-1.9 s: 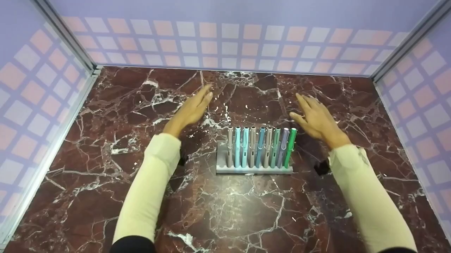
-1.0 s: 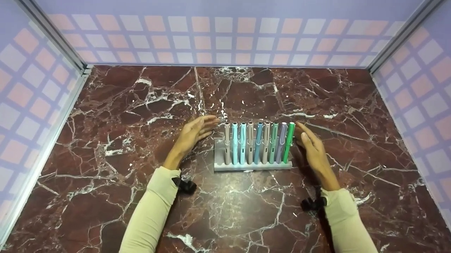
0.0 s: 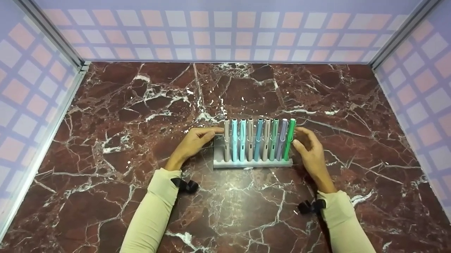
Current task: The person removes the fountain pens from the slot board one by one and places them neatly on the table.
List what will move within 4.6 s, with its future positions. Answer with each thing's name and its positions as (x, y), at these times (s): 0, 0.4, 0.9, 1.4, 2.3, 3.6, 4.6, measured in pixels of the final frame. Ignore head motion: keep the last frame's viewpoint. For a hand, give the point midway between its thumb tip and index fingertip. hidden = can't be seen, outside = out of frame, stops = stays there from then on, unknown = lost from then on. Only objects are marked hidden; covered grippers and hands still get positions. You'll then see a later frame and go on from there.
bright green fountain pen: (290, 139) (289, 140) (290, 140) (290, 140) (292, 139) (300, 138) (303, 140)
right hand: (292, 132) (284, 145) (283, 145) (284, 145) (285, 142) (293, 138) (295, 140)

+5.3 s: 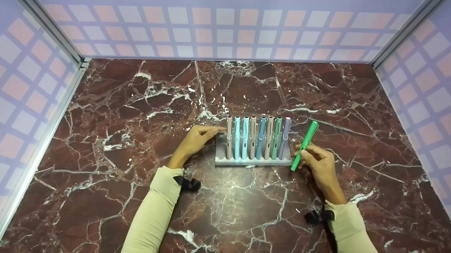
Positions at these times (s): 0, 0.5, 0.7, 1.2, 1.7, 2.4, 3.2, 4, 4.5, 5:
bright green fountain pen: (304, 145) (302, 152) (300, 155) (297, 157) (288, 162) (266, 171) (237, 180) (217, 185) (218, 191) (216, 192)
right hand: (297, 147) (296, 152) (293, 156) (290, 158) (282, 163) (261, 172) (233, 177) (214, 181) (215, 187) (215, 186)

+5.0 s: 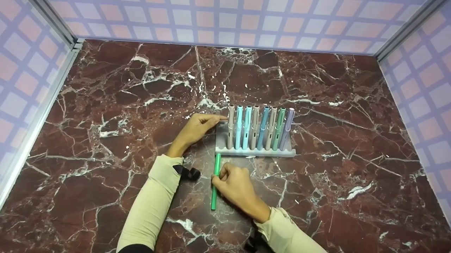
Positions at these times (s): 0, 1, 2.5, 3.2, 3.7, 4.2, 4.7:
right hand: (215, 176) (211, 175) (214, 172) (254, 155) (284, 138) (282, 136) (281, 137)

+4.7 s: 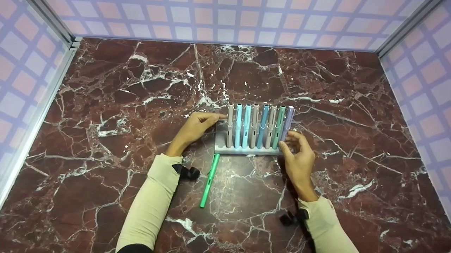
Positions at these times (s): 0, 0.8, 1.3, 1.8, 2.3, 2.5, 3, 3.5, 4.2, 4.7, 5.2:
lavender fountain pen: (287, 127) (292, 128) (314, 126) (316, 127) (318, 140) (311, 147) (275, 163) (235, 176) (222, 182) (220, 184) (218, 182)
right hand: (281, 135) (287, 133) (305, 131) (307, 131) (306, 143) (299, 150) (267, 166) (230, 178) (219, 185) stops

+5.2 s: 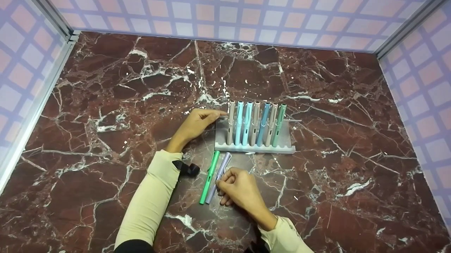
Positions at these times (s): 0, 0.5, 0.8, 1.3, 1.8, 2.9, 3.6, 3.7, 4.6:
right hand: (216, 181) (216, 179) (217, 172) (203, 172) (205, 172) (302, 131) (310, 127) (306, 126) (275, 129)

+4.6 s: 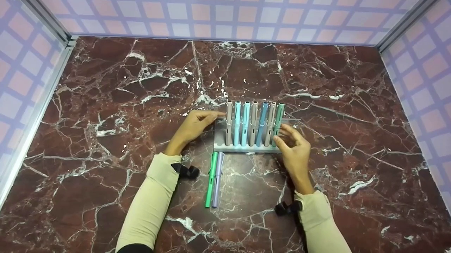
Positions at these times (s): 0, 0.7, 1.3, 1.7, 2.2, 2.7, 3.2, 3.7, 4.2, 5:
sage green fountain pen: (278, 125) (281, 126) (302, 125) (324, 124) (323, 127) (317, 131) (305, 137) (286, 145) (269, 154) (242, 172)
right hand: (275, 128) (278, 126) (295, 123) (317, 121) (326, 122) (324, 123) (312, 124) (292, 131) (274, 138) (244, 152)

